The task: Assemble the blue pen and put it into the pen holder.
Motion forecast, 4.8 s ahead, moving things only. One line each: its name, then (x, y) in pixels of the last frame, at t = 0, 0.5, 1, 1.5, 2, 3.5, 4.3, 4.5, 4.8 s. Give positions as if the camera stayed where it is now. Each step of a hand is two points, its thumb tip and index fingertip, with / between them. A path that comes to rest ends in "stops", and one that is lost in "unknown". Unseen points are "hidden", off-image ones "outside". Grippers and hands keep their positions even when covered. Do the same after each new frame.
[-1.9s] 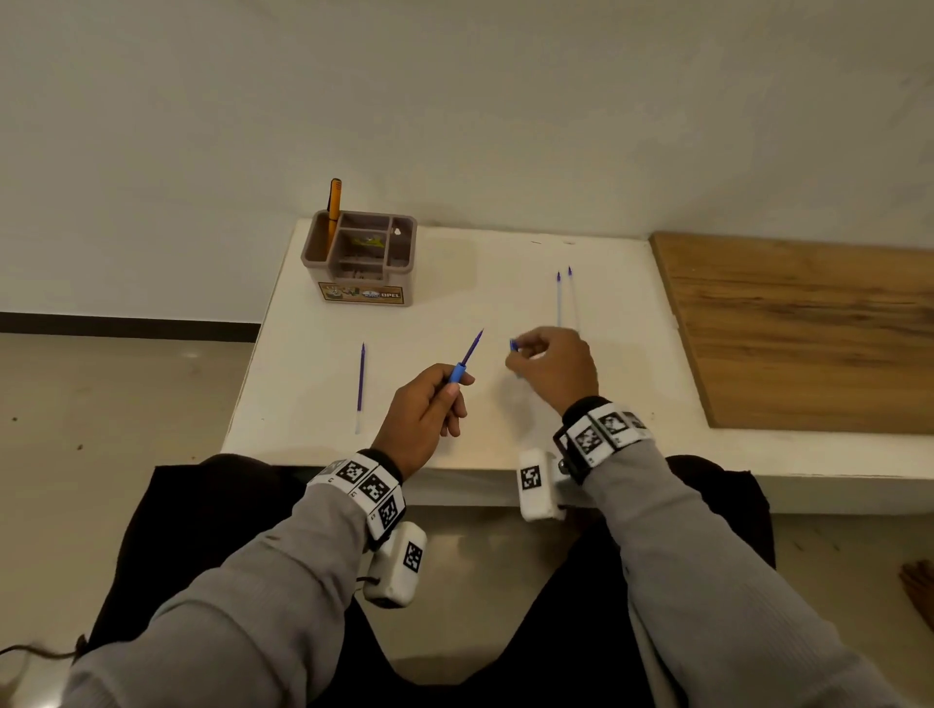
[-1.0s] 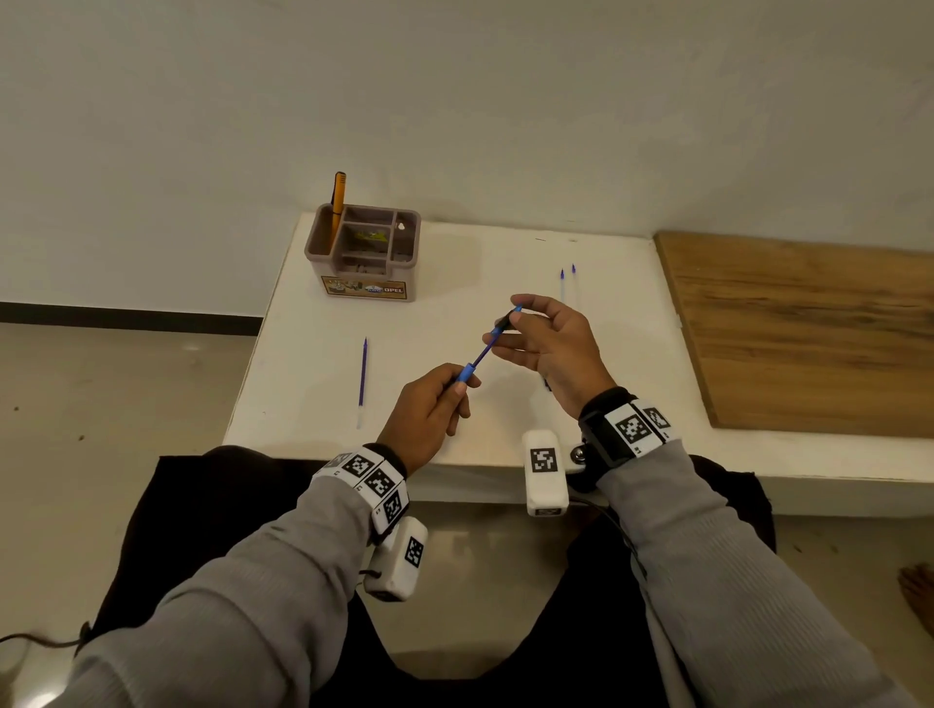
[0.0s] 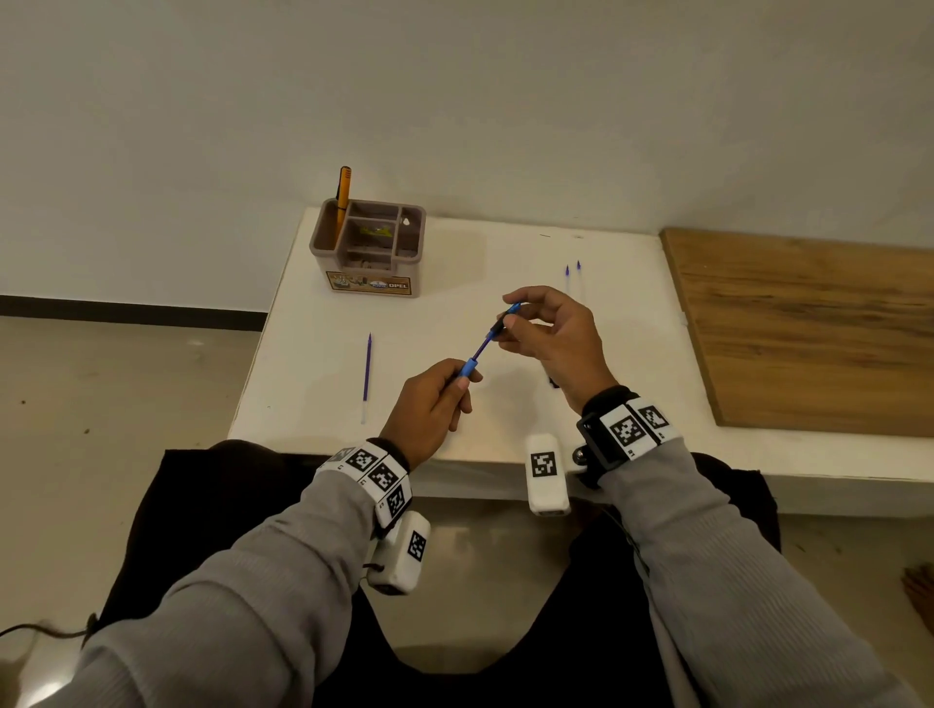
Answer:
black and blue pen grip tip: (502, 323) (486, 345) (484, 343) (482, 343) (485, 343) (473, 340) (486, 355) (490, 355) hidden
black pen cap: hidden hidden hidden hidden hidden (552, 369) (517, 323) (529, 315) (497, 346)
right hand: (511, 320)/(505, 302) (480, 332)/(488, 336) (484, 336)/(487, 327) (479, 339)/(480, 328) (479, 342)/(476, 326) (567, 340)/(568, 339) (523, 316)/(511, 309) (533, 309)/(523, 301) (498, 341)/(489, 336)

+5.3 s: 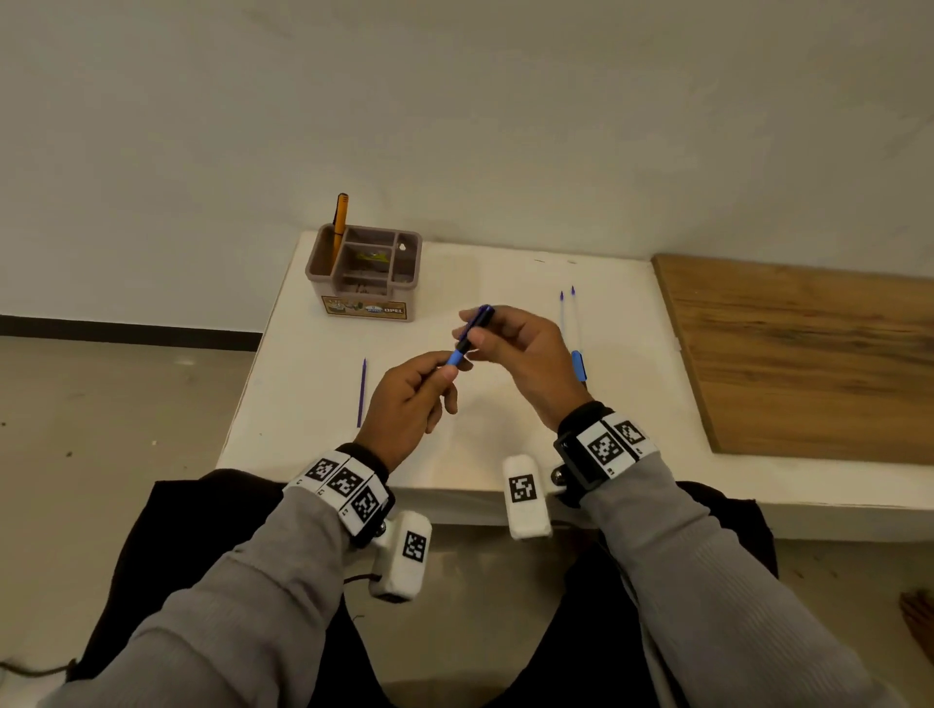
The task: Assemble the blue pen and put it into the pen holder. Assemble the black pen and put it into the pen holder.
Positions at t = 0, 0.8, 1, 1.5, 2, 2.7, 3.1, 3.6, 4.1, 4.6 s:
blue pen barrel with refill: (455, 358) (330, 250) stops
black pen cap: (476, 326) (336, 220) stops
black pen barrel: hidden hidden hidden (584, 408) (472, 444) (454, 444) (456, 447) (456, 452) (452, 444) (461, 450)
blue pen cap: (578, 365) (579, 364) (579, 364) (579, 364) (493, 376) (550, 365) (541, 408) hidden hidden hidden
left hand: (446, 361)/(467, 361) (447, 378)/(450, 399) (452, 382)/(455, 403) (469, 404)/(471, 427) (487, 415)/(479, 394) (462, 414)/(468, 412) (466, 417)/(468, 412) (469, 414)/(473, 419) (463, 407)/(473, 401) (470, 414)/(481, 407)
right hand: (475, 337)/(463, 319) (328, 216)/(336, 201) (365, 195)/(361, 186) (566, 372)/(589, 376) (487, 392)/(488, 385) (539, 360)/(560, 356) (523, 383)/(544, 393) (475, 372)/(478, 377) (479, 366)/(473, 363) (486, 365)/(477, 361)

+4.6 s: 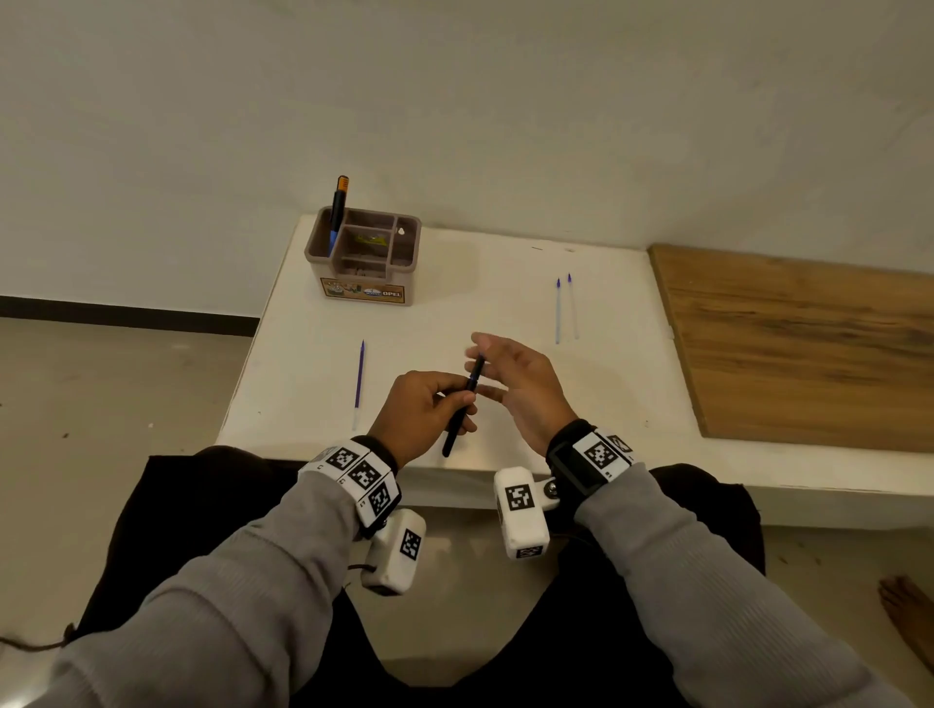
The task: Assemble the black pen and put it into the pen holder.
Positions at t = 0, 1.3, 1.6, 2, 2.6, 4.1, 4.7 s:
black pen barrel: (457, 420) (454, 422) (457, 424) (458, 420) (442, 414) stops
black and blue pen grip tip: (477, 368) (518, 328) (485, 360) (480, 354) (510, 380) (488, 385) (488, 385)
thin dark pen refill: hidden (490, 364) (484, 359) (475, 353) (463, 343) (567, 295) (566, 303)
left hand: (465, 394)/(477, 387) (462, 398)/(474, 393) (469, 397)/(479, 377) (470, 391)/(469, 382) (454, 386)/(455, 373) stops
right hand: (482, 346)/(473, 343) (530, 325)/(520, 313) (495, 349)/(488, 337) (491, 346)/(484, 333) (498, 368)/(516, 363) (562, 273)/(571, 282) (522, 295)/(528, 298)

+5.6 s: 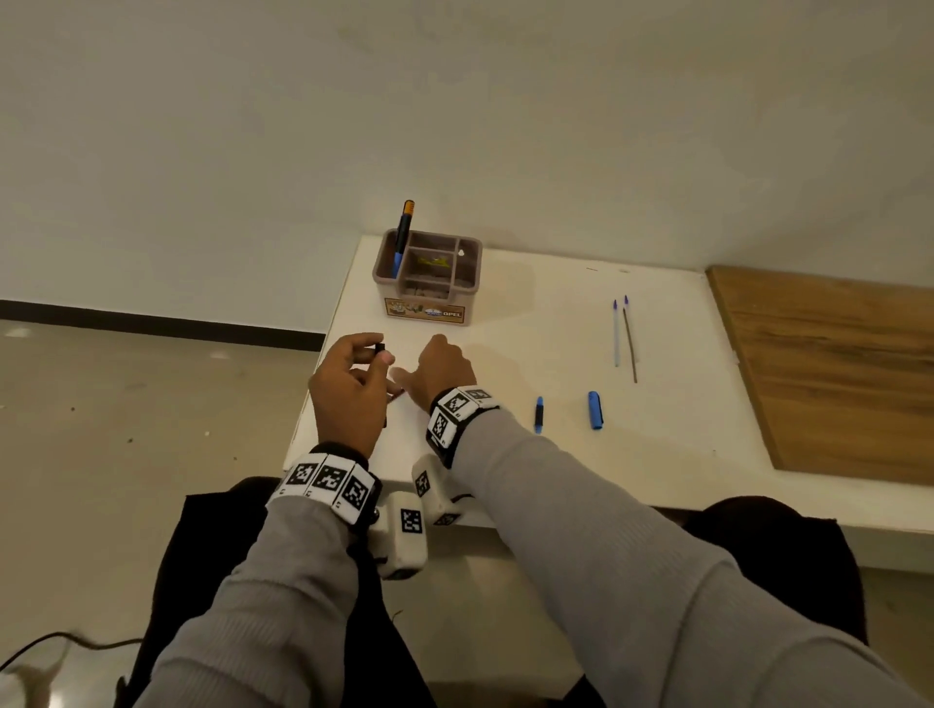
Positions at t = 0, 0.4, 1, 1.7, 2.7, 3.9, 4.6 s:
black pen barrel: (381, 365) (382, 380) (434, 393) (510, 431) (509, 437) (521, 443) (517, 441)
black and blue pen grip tip: (539, 415) (539, 415) (539, 415) (539, 415) hidden (569, 368) (574, 365)
blue ink refill: (432, 397) (435, 397) (529, 391) (587, 368) (546, 387) (553, 398) (549, 391)
left hand: (385, 355)/(381, 339) (382, 346)/(379, 333) (440, 374)/(443, 362) (526, 415)/(533, 396) (524, 416)/(530, 399) (537, 424)/(542, 405) (532, 421)/(535, 404)
right hand: (395, 370)/(426, 361) (432, 373)/(437, 358) (540, 402)/(528, 381) (608, 349)/(607, 336) (556, 387)/(551, 374) (575, 360)/(570, 357) (581, 355)/(576, 352)

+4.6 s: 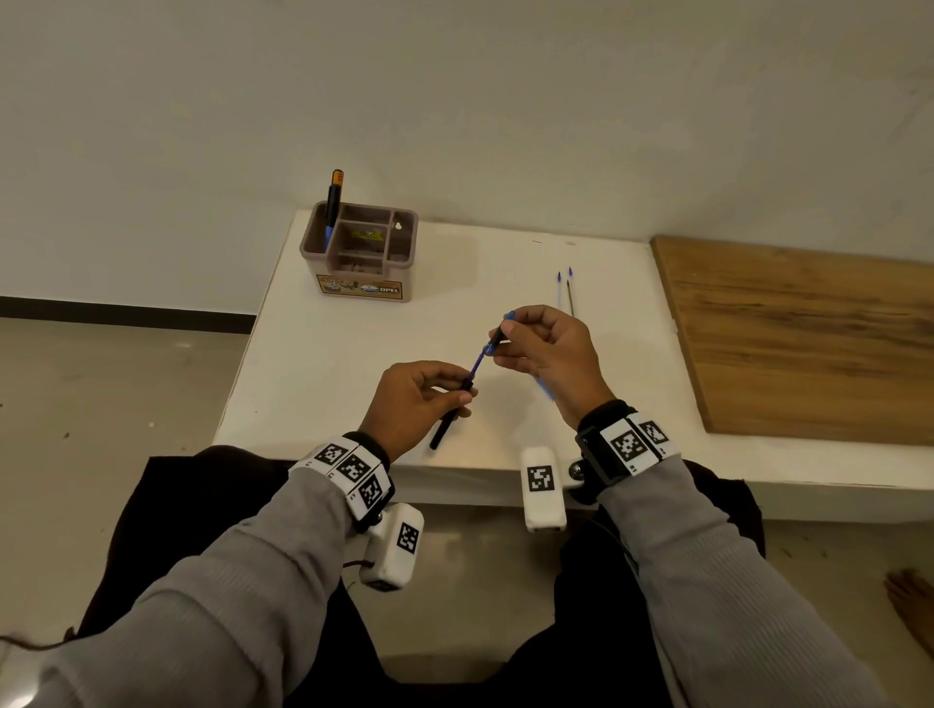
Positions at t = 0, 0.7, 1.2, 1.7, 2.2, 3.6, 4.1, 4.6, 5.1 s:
blue pen cap: (544, 387) hidden hidden hidden hidden hidden hidden (545, 381) (501, 335)
black and blue pen grip tip: (498, 336) (493, 342) (477, 368) (473, 360) (471, 358) (479, 362) (470, 369) (467, 365) (475, 375)
right hand: (508, 326)/(504, 323) (504, 333)/(501, 329) (469, 359)/(475, 355) (478, 351)/(474, 343) (484, 347)/(468, 338) (482, 346)/(466, 340) (477, 349)/(463, 349) (539, 378)/(548, 365) (506, 332)/(507, 320)

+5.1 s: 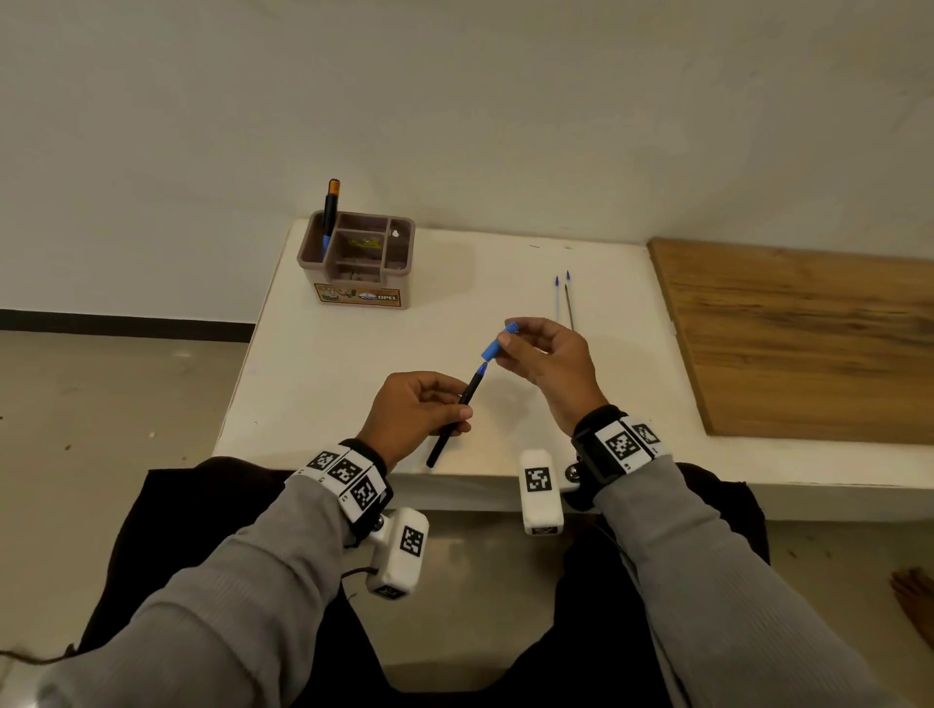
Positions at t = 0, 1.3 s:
black pen barrel: (448, 429) (392, 279)
blue pen cap: (499, 342) (413, 214)
left hand: (468, 413)/(465, 393) (396, 339)/(417, 345)
right hand: (504, 337)/(506, 325) (408, 235)/(423, 193)

